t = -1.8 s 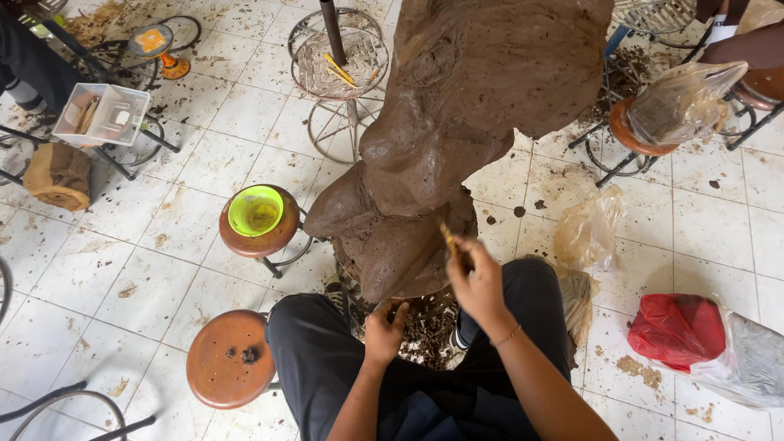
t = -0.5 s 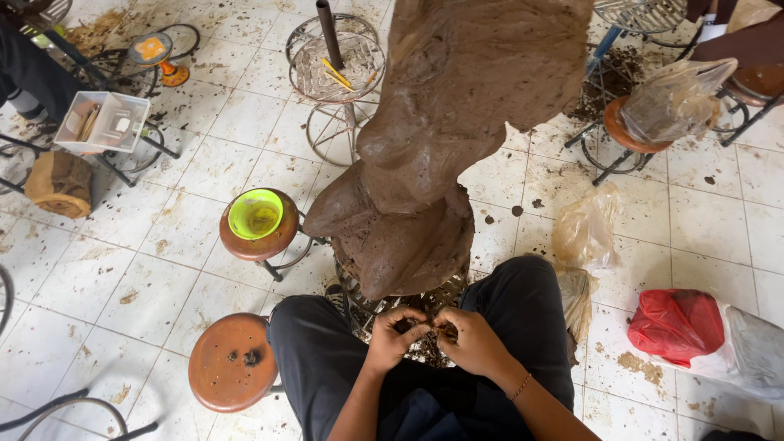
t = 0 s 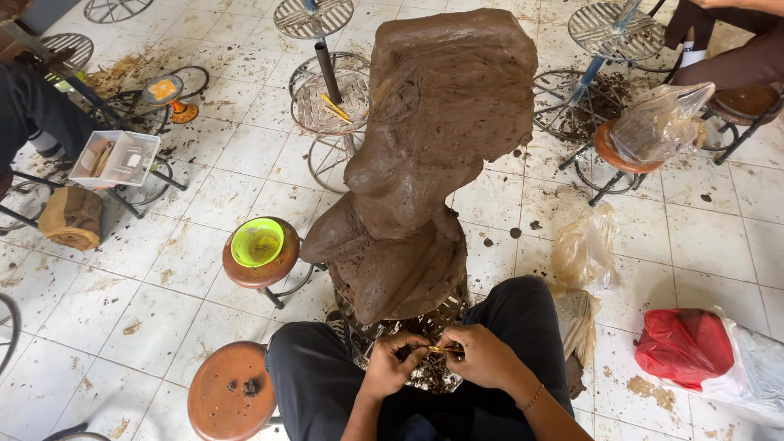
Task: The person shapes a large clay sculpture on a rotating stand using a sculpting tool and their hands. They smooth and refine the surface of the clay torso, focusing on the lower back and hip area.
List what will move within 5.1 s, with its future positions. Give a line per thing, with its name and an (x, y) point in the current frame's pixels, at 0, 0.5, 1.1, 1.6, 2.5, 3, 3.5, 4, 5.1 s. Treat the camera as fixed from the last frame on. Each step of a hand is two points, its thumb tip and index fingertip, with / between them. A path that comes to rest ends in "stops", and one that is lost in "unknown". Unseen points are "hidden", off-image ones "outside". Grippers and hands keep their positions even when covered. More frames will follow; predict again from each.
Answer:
thin yellow sculpting tool: (439, 350) (464, 315) (449, 246) (441, 250) (447, 261) (445, 252) (439, 230) stops
left hand: (427, 347)/(430, 343) (398, 336)/(406, 337) (383, 324)/(390, 344) (389, 318)/(394, 343) (390, 315)/(400, 343) (387, 320)/(394, 347) (393, 321)/(406, 340) stops
right hand: (446, 355)/(437, 349) (484, 327)/(473, 322) (455, 253)/(452, 242) (446, 264)/(446, 263) (452, 269)/(453, 268) (447, 262)/(451, 254) (438, 231)/(440, 231) (448, 242)/(448, 241) (444, 232)/(445, 229)

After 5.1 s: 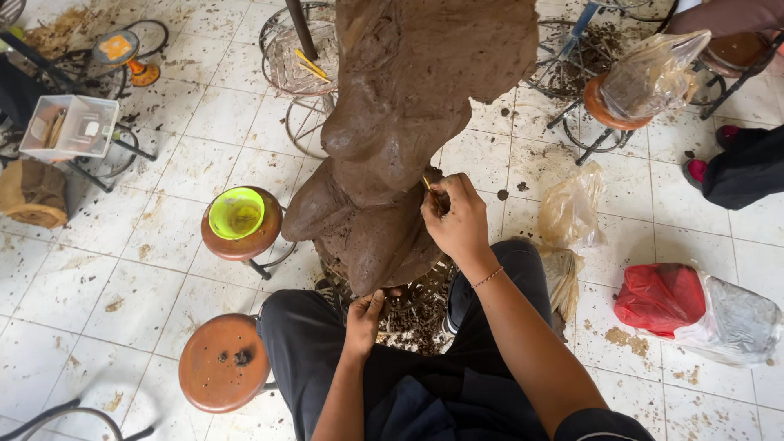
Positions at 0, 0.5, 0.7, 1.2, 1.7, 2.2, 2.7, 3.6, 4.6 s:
large brown clay torso sculpture on round base: (396, 135) (394, 133) (394, 135) (396, 133) (398, 130) (398, 130) (399, 123) (403, 123) (400, 116)
thin yellow sculpting tool: (430, 190) (430, 190) (428, 187) (432, 191) (436, 241) (425, 313) (468, 209) (428, 184) (431, 318)
left hand: (380, 288)/(395, 310) (385, 288)/(398, 308) (398, 299)/(407, 290) (398, 299)/(405, 288) (399, 304)/(410, 295) (426, 317)/(426, 311) (378, 291)/(391, 305) (383, 290)/(389, 296) (429, 322)/(418, 331)
right hand: (433, 194)/(435, 191) (434, 201)/(437, 193) (432, 196)/(433, 189) (438, 201)/(437, 195) (444, 251)/(442, 245) (430, 317)/(428, 309) (473, 217)/(465, 199) (435, 194)/(429, 188) (434, 325)/(430, 326)

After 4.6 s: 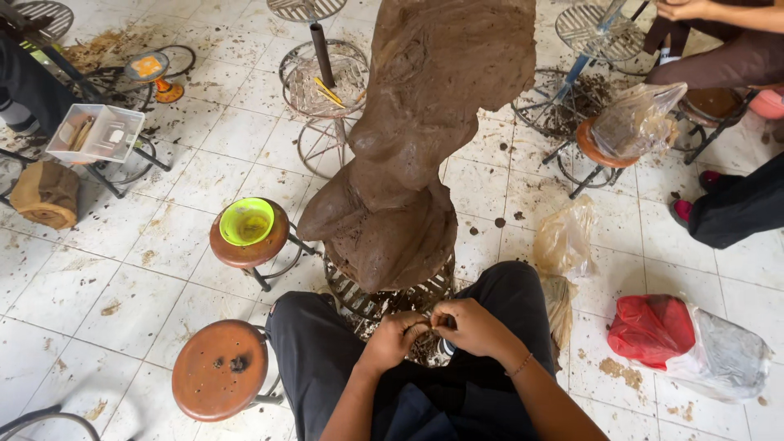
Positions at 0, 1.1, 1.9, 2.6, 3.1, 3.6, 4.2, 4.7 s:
large brown clay torso sculpture on round base: (414, 135) (426, 149) (428, 151) (421, 144) (415, 141) stops
thin yellow sculpting tool: (432, 322) (454, 231) (455, 212) (452, 197) (442, 187) (438, 206) (436, 201) (429, 199)
left hand: (431, 326)/(420, 335) (354, 286)/(366, 295) (367, 289)/(380, 307) (391, 289)/(398, 295) (377, 285)/(389, 286) (382, 286)/(392, 292) (375, 288)/(387, 298) (375, 283)/(383, 297)
right hand: (436, 329)/(432, 330) (456, 231)/(451, 223) (456, 211)/(459, 212) (458, 199)/(454, 192) (445, 189)/(443, 180) (440, 211)/(435, 200) (436, 201)/(433, 192) (428, 206)/(431, 191)

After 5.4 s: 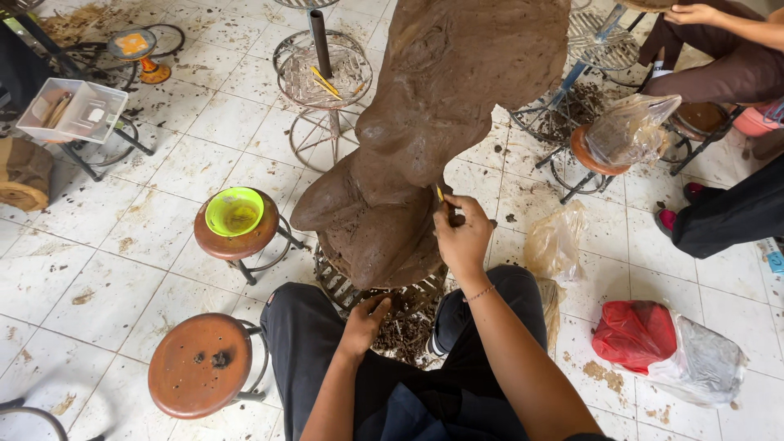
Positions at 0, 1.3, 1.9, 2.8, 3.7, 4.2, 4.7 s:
thin yellow sculpting tool: (441, 197) (431, 192) (439, 196) (445, 206) (455, 212) (429, 278) (432, 310)
left hand: (386, 296)/(387, 295) (381, 295)/(382, 293) (383, 296)/(387, 291) (385, 299)/(387, 296) (371, 288)/(376, 292) (364, 289)/(376, 293) (411, 311)/(413, 323)
right hand: (445, 208)/(446, 200) (430, 194)/(430, 192) (437, 202)/(439, 186) (439, 211)/(442, 202) (455, 217)/(452, 209) (432, 288)/(420, 274) (437, 320)/(433, 314)

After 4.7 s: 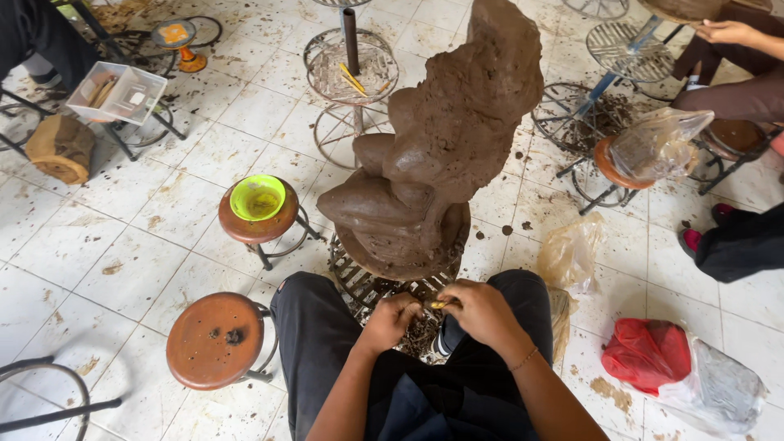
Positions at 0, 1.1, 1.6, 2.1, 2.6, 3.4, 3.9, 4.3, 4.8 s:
large brown clay torso sculpture on round base: (441, 142) (427, 151) (432, 148) (437, 151) (438, 149) (438, 145) (441, 141) (453, 131) (449, 131)
thin yellow sculpting tool: (441, 304) (439, 234) (438, 243) (449, 241) (453, 256) (450, 234) (465, 232) (473, 218) (476, 221)
left hand: (420, 303)/(422, 315) (367, 277)/(367, 267) (375, 281)/(380, 269) (374, 286)/(374, 274) (379, 287)/(377, 272) (383, 289)/(376, 272) (387, 289)/(391, 281) (396, 287)/(402, 278) (397, 292)/(402, 284)
right hand: (445, 313)/(441, 308) (447, 240)/(440, 236) (445, 250)/(440, 241) (457, 246)/(449, 238) (468, 259)/(454, 254) (465, 235)/(455, 234) (469, 236)/(460, 234) (478, 223)/(468, 217) (480, 224)/(469, 218)

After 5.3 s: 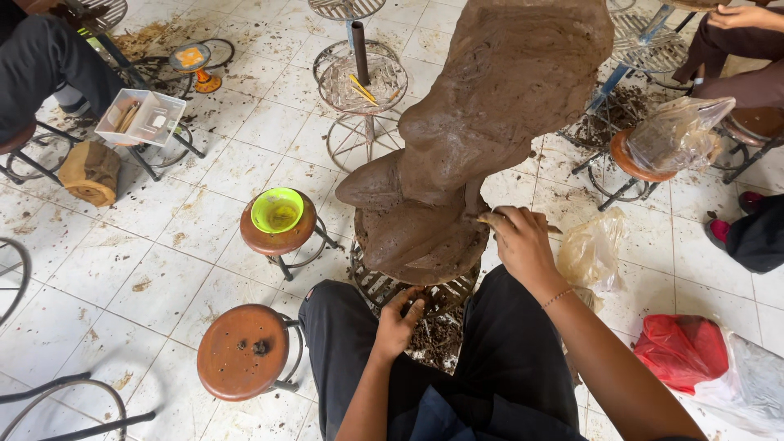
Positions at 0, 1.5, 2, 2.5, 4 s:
large brown clay torso sculpture on round base: (466, 140) (439, 153) (441, 148) (435, 150) (424, 151)
thin yellow sculpting tool: (492, 219) (460, 229) (447, 231) (444, 232) (482, 268)
left hand: (417, 298)/(422, 288) (407, 302)/(404, 290) (405, 301)/(400, 288) (410, 306)/(405, 280) (369, 277)/(349, 259)
right hand: (497, 219)/(487, 217) (460, 232)/(451, 231) (453, 237)/(443, 235) (455, 239)/(443, 232) (489, 270)/(481, 259)

